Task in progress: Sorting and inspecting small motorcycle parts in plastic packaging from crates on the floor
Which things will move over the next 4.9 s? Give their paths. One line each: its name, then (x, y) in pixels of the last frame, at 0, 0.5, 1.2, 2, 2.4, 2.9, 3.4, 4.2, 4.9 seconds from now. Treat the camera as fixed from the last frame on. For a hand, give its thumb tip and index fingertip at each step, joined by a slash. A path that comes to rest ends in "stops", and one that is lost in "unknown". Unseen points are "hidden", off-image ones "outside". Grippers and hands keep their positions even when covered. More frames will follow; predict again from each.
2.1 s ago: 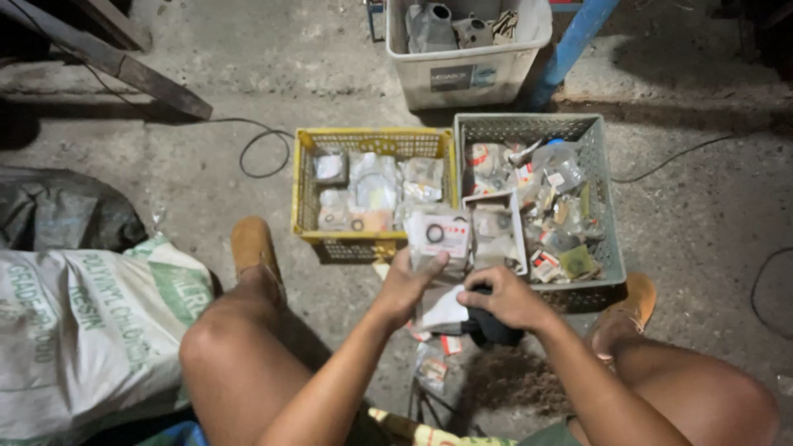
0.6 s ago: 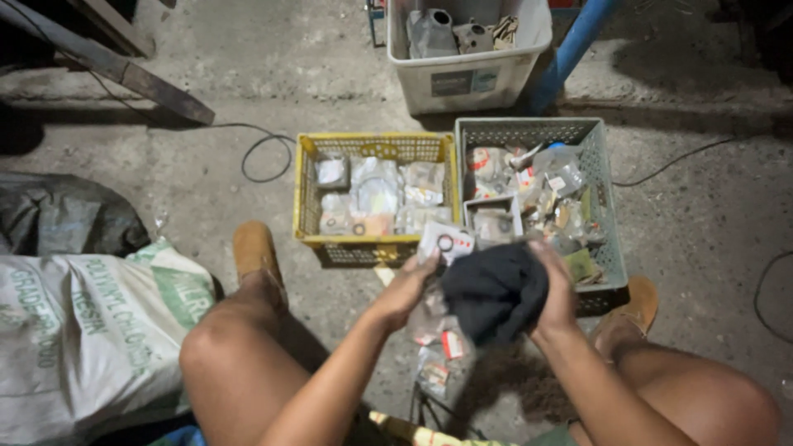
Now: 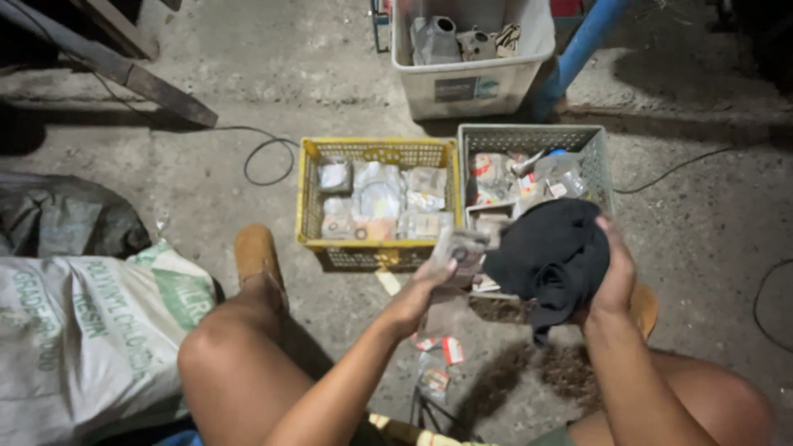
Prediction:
black cloth rag: (551, 260) (470, 276) (494, 282) (469, 283) (475, 274) (477, 269) (519, 293) (462, 282) (497, 336)
strip of clear O-ring packets: (456, 263) (459, 269) (463, 278) (442, 284) (458, 249) (495, 248) (454, 254) (430, 245) (424, 252)
left hand: (464, 255)/(456, 247) (440, 259)/(458, 271) (479, 307)/(476, 280) (468, 310)/(462, 300) (455, 297)/(465, 265) (473, 313)/(474, 292) (447, 264)/(451, 240) (439, 262)/(462, 260) (431, 243)/(426, 232)
right hand: (609, 216)/(594, 206) (452, 271)/(453, 252) (486, 267)/(484, 246) (465, 309)/(461, 285) (463, 319)/(457, 297) (474, 307)/(470, 296) (526, 248)/(522, 246) (453, 308)/(457, 288) (469, 296)/(467, 282)

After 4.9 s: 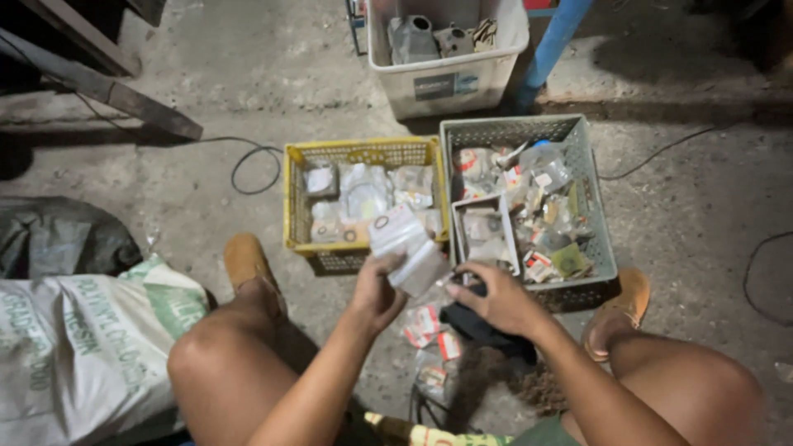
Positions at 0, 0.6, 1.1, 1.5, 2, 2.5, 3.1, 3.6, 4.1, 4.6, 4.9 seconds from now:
black cloth rag: (486, 330) (472, 320) (463, 343) (449, 322) (451, 318) (464, 340) (483, 345) (493, 344) (483, 327) (479, 299) (442, 270)
strip of clear O-ring packets: (409, 251) (418, 251) (391, 259) (391, 260) (396, 264) (398, 270) (414, 278) (429, 281) (438, 263) (425, 253) (424, 245)
left hand: (414, 242)/(410, 232) (434, 267)/(423, 242) (373, 232)/(384, 233) (386, 233)/(403, 233) (401, 240)/(414, 242) (400, 250)/(400, 244) (415, 271)/(421, 254) (428, 285)/(434, 242) (440, 277)/(443, 243) (404, 247)/(424, 249) (429, 250)/(443, 250)
right hand: (456, 292)/(454, 279) (454, 300)/(457, 295) (439, 330)/(443, 323) (438, 306)/(446, 289) (442, 304)/(449, 277) (442, 314)/(449, 311) (461, 311)/(465, 320) (465, 305)/(475, 315) (482, 264)/(475, 263) (498, 246)/(493, 242) (430, 305)/(431, 261)

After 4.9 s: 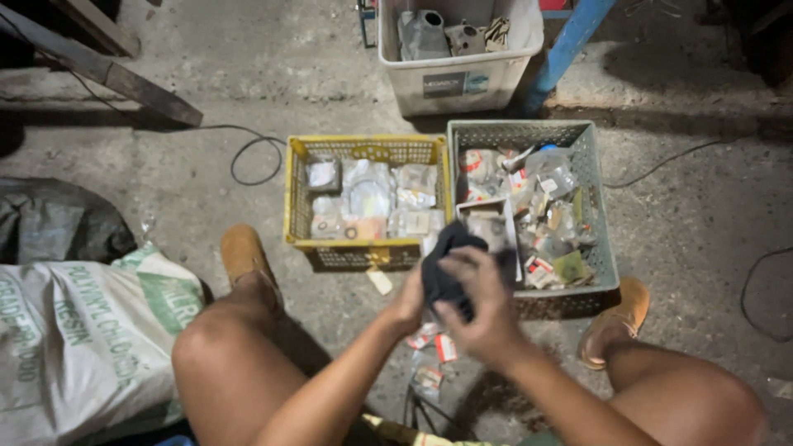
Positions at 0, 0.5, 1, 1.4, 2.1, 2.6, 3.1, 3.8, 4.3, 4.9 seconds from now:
black cloth rag: (450, 273) (461, 267) (442, 292) (476, 336) (446, 298) (472, 295) (476, 340) (479, 332) (438, 280) (432, 317)
strip of clear O-ring packets: (430, 245) (432, 281) (431, 255) (405, 255) (404, 270) (404, 272) (413, 261) (421, 267) (420, 245) (426, 252)
left hand: (436, 250)/(449, 251) (445, 263)/(449, 266) (412, 251)/(430, 259) (392, 229)/(409, 233) (404, 265)/(422, 268) (396, 255)/(413, 244) (430, 263)/(421, 242) (412, 264)/(422, 265) (411, 257)/(434, 263) (424, 258)/(442, 267)
right hand: (435, 308)/(439, 263) (453, 277)/(451, 259) (422, 331)/(421, 306) (458, 319)/(459, 292) (445, 293)/(445, 278) (475, 284)/(465, 273) (452, 300)/(461, 307) (460, 294)/(452, 269) (424, 324)/(425, 290) (426, 306)/(432, 286)

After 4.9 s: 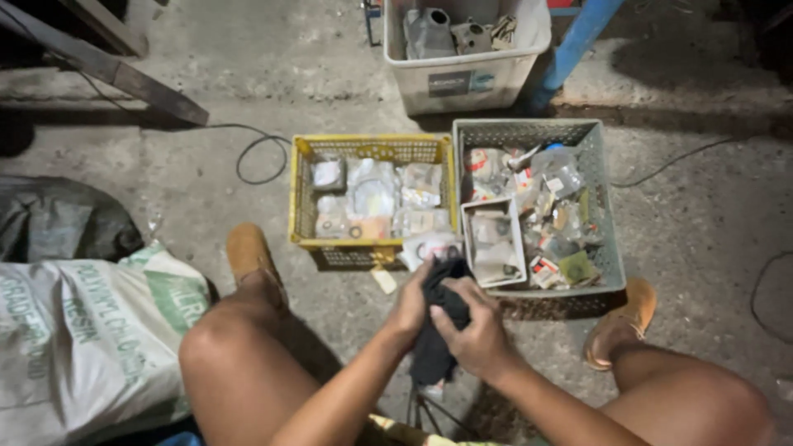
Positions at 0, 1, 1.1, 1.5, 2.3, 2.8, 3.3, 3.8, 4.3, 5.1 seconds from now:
black cloth rag: (437, 317) (435, 308) (449, 306) (457, 370) (468, 316) (473, 328) (503, 357) (437, 334) (368, 323) (378, 339)
strip of clear O-ring packets: (431, 251) (414, 246) (414, 258) (392, 263) (444, 268) (445, 287) (437, 328) (396, 281) (352, 250) (333, 229)
left hand: (429, 257)/(448, 267) (406, 254)/(424, 246) (416, 257)/(442, 233) (370, 241)/(399, 216) (447, 282)/(468, 318) (464, 304)/(448, 341) (423, 356)/(409, 343) (372, 284)/(365, 278) (347, 258)/(343, 267) (322, 222)/(315, 216)
right hand: (431, 306)/(437, 286) (434, 312)/(437, 287) (449, 292)/(453, 275) (440, 321)/(436, 290) (480, 289)/(485, 269) (476, 281)/(475, 271) (465, 343)/(445, 303) (421, 292)/(425, 293) (371, 270)/(372, 281) (377, 308)/(376, 311)

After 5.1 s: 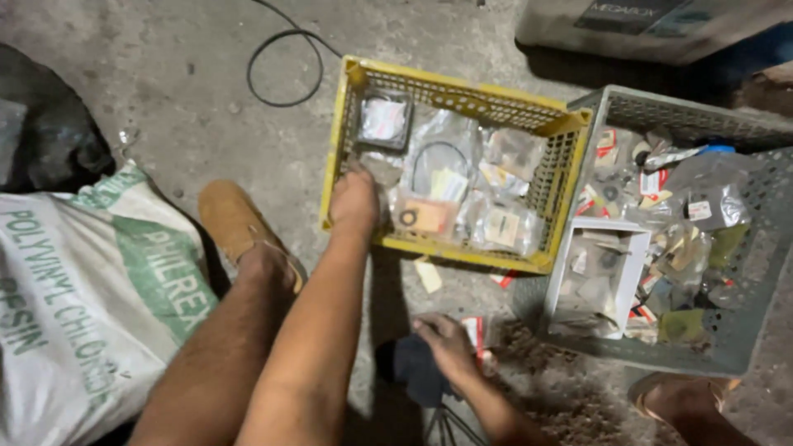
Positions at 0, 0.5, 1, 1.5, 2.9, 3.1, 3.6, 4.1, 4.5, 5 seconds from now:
black cloth rag: (415, 367) (454, 363) (501, 358) (502, 382) (538, 350) (531, 363) outside outside outside outside
clear parts packet with pink label: (587, 299) (587, 299) (587, 299) (587, 299) (581, 281) (575, 275) (660, 384) (603, 383) (650, 433) (616, 440)
left hand: (361, 183)/(351, 169) (370, 190)/(365, 180) (491, 310)/(482, 291) (517, 341)/(506, 342) (550, 312)/(549, 311) (539, 320)/(546, 310) (632, 422)/(579, 417) (585, 398)/(562, 385) outside/(646, 408) outside/(631, 419)
right hand: (420, 327)/(415, 323) (459, 322)/(453, 321) (535, 330)/(519, 325) (534, 341)/(531, 339) (554, 263)/(551, 271) (554, 282)/(557, 288) (624, 424)/(611, 407) outside outside outside

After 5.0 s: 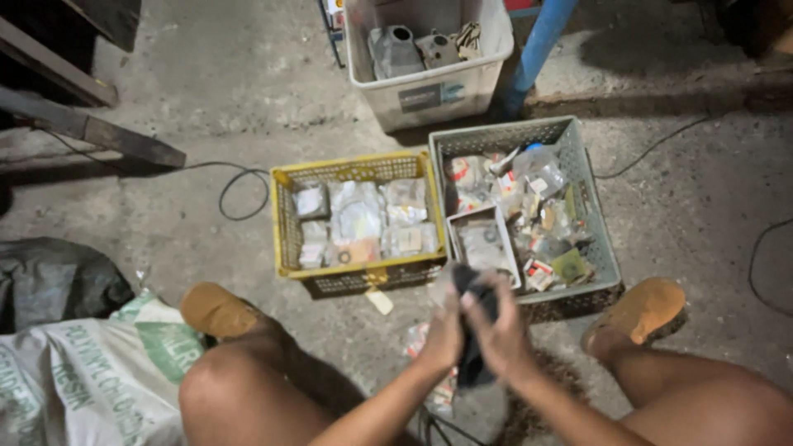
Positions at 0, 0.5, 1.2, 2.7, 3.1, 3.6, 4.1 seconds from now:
black cloth rag: (475, 322) (475, 329) (476, 325) (469, 311) (481, 294) (453, 298) (489, 291)
clear parts packet with pink label: (445, 287) (452, 296) (448, 296) (427, 265) (433, 277) stops
left hand: (448, 295)/(470, 287) (449, 294)/(471, 301) (445, 301)/(476, 319) (400, 243)/(426, 254) (411, 236)/(431, 249) (428, 278)/(456, 280) (439, 262)/(435, 260)
right hand: (468, 302)/(475, 289) (468, 304)/(471, 288) (470, 297)/(473, 279) (465, 278)/(476, 265) (470, 276)/(474, 259) (443, 311)/(446, 286) (476, 308)/(469, 283)

